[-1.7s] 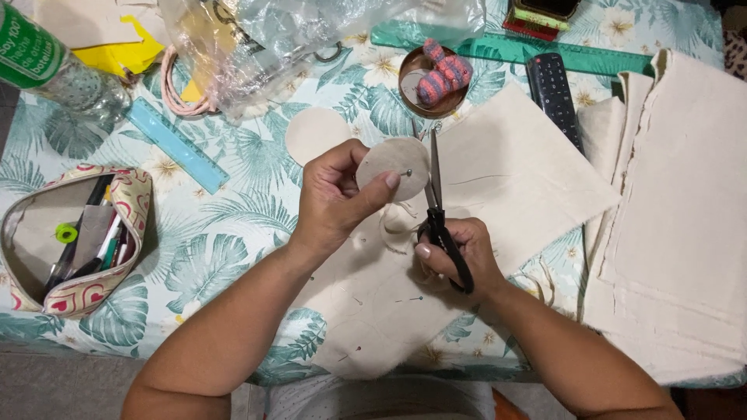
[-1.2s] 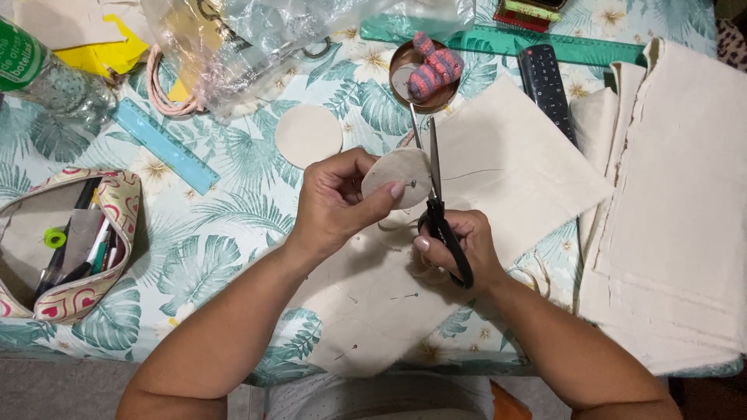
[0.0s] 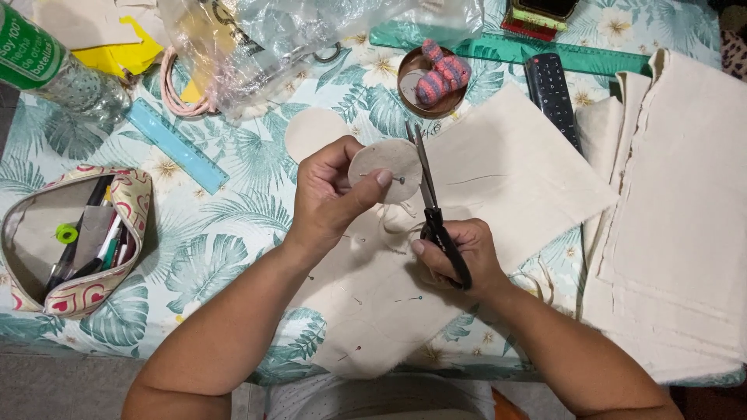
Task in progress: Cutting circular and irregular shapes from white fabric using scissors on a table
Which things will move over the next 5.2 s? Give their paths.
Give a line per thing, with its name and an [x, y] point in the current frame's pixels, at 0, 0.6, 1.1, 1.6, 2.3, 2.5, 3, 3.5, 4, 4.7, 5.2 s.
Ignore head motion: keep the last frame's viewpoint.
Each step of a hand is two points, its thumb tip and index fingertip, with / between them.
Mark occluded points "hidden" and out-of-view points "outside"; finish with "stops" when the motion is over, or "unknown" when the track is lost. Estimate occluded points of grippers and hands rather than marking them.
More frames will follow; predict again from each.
small white fabric circle: [385, 170] [404, 185] [406, 187] [399, 180] [386, 175] [383, 173] [400, 187] [399, 183] [394, 181] [386, 176] [375, 170]
blue-headed pin: [398, 180] [414, 194] [416, 196] [409, 191] [393, 188] [390, 186] [405, 197] [401, 195] [397, 194] [388, 191] [378, 159]
left hand: [387, 173]/[373, 178] [406, 191]/[390, 193] [408, 192]/[392, 197] [400, 184]/[384, 189] [386, 172]/[375, 175] [383, 170]/[372, 173] [404, 184]/[388, 187] [400, 183]/[386, 184] [392, 177]/[382, 182] [387, 174]/[377, 178] [389, 171]/[374, 163]

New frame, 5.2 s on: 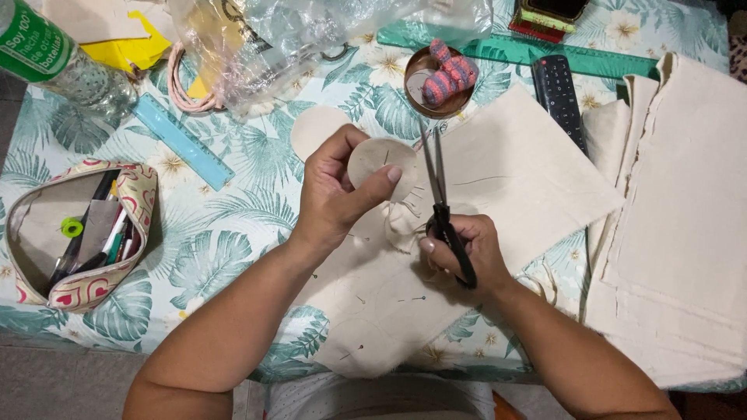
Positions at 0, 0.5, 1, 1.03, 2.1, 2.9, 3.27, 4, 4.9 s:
black-handled scissors: [441, 209] [430, 219] [426, 218] [426, 218] [426, 218] [426, 218] [443, 196] [523, 157] [498, 192]
small white fabric circle: [383, 169] [384, 182] [390, 190] [389, 190] [387, 191] [383, 186] [383, 183] [435, 213] [447, 196]
left hand: [397, 170]/[382, 162] [411, 176]/[399, 181] [418, 182]/[398, 195] [418, 183]/[398, 195] [415, 187]/[400, 194] [410, 184]/[398, 189] [411, 185]/[403, 189] [412, 211]/[445, 191] [436, 212]/[447, 191]
right hand: [414, 241]/[430, 262] [406, 252]/[419, 267] [401, 250]/[410, 268] [401, 250]/[410, 268] [402, 249]/[414, 273] [402, 250]/[425, 278] [409, 233]/[427, 261] [451, 209]/[473, 198] [441, 215]/[461, 212]

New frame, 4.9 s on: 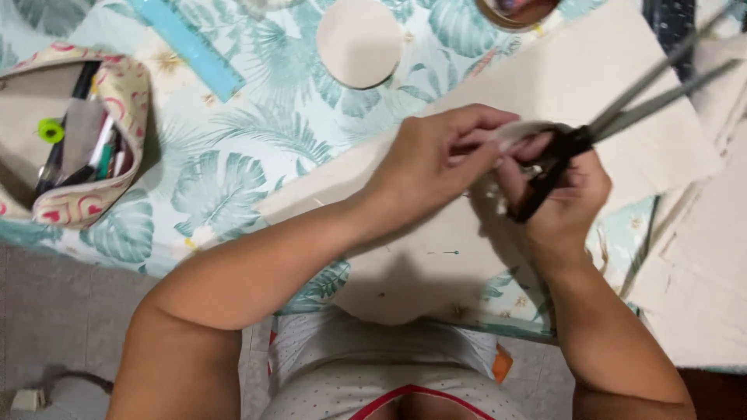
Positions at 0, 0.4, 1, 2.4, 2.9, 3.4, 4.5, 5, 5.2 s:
black-handled scissors: [587, 135] [553, 133] [609, 112] [669, 144] [584, 178] hidden [468, 360] [454, 349] [444, 346]
small white fabric circle: [521, 133] [500, 113] [273, 133] hidden [275, 177] hidden hidden hidden hidden
large pinned white fabric sheet: [496, 192] [496, 192] [496, 192] [496, 192] [496, 192] [459, 198] [470, 214] stops
bunch of white fabric scraps: [496, 204] [496, 204] [496, 204] [590, 197] [536, 188] [565, 306] stops
left hand: [505, 153]/[523, 127] [490, 128]/[509, 106] [263, 135]/[252, 103] unknown
right hand: [502, 157]/[529, 156] [473, 173]/[496, 168] [536, 146]/[538, 137] [612, 113]/[619, 124] [573, 134]/[566, 139] unknown

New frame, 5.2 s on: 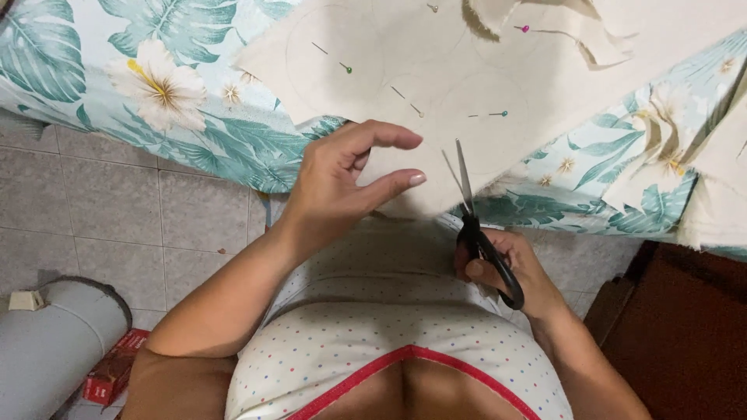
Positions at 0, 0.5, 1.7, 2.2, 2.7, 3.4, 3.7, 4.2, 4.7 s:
black-handled scissors: [470, 219] [466, 219] [466, 211] [471, 190] [480, 178] [470, 157] [477, 154] [449, 149] [495, 7]
large pinned white fabric sheet: [514, 61] [512, 56] [510, 55] [513, 53] [513, 50] [512, 53] [508, 50] [507, 49] [529, 21]
irregular white fabric piece: hidden hidden hidden hidden hidden [383, 192] [380, 204] [379, 204] [274, 216]
left hand: [418, 176]/[417, 141] [415, 165]/[420, 118] [407, 169]/[410, 116] [396, 171]/[393, 104] [388, 173]/[385, 98] [379, 182]/[383, 102] [380, 188]/[382, 101] [383, 192]/[387, 97] [289, 208]/[287, 86]
right hand: [463, 265]/[462, 273] [459, 265]/[466, 274] [459, 258]/[483, 272] [478, 238]/[501, 250] [500, 225]/[525, 234] [508, 205]/[533, 203] [518, 200]/[529, 201] [494, 197]/[503, 194] [534, 134]/[494, 95]

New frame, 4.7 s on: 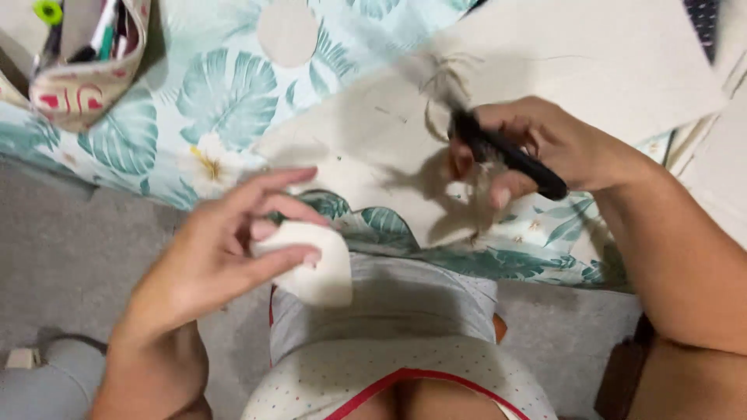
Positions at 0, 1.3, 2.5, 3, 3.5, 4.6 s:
black-handled scissors: [465, 124] hidden hidden outside outside outside
irregular white fabric piece: [309, 261] outside outside hidden hidden hidden
left hand: [319, 256]/[325, 171] outside outside unknown
right hand: [497, 205]/[469, 177] outside outside outside outside outside

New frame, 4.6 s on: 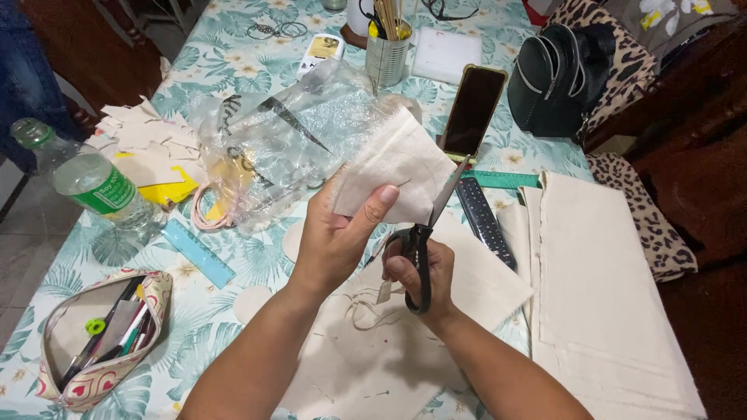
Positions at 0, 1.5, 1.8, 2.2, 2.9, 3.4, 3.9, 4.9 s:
black-handled scissors: [424, 231] [410, 241] [413, 242] [430, 236] [419, 240] [410, 242] [404, 245] [419, 233]
irregular white fabric piece: [394, 169] [381, 169] [380, 171] [397, 187] [388, 183] [378, 183] [372, 184] [387, 191]
left hand: [389, 188]/[394, 178] [377, 186]/[381, 184] [381, 188]/[386, 187] [397, 204]/[401, 199] [389, 195]/[389, 192] [367, 192]/[371, 196] [367, 186]/[366, 193] [387, 193]/[384, 198]
right hand: [389, 259]/[386, 265] [373, 264]/[382, 290] [376, 271]/[383, 285] [391, 271]/[392, 280] [386, 263]/[390, 282] [376, 267]/[389, 291] [369, 270]/[386, 296] [383, 262]/[392, 281]

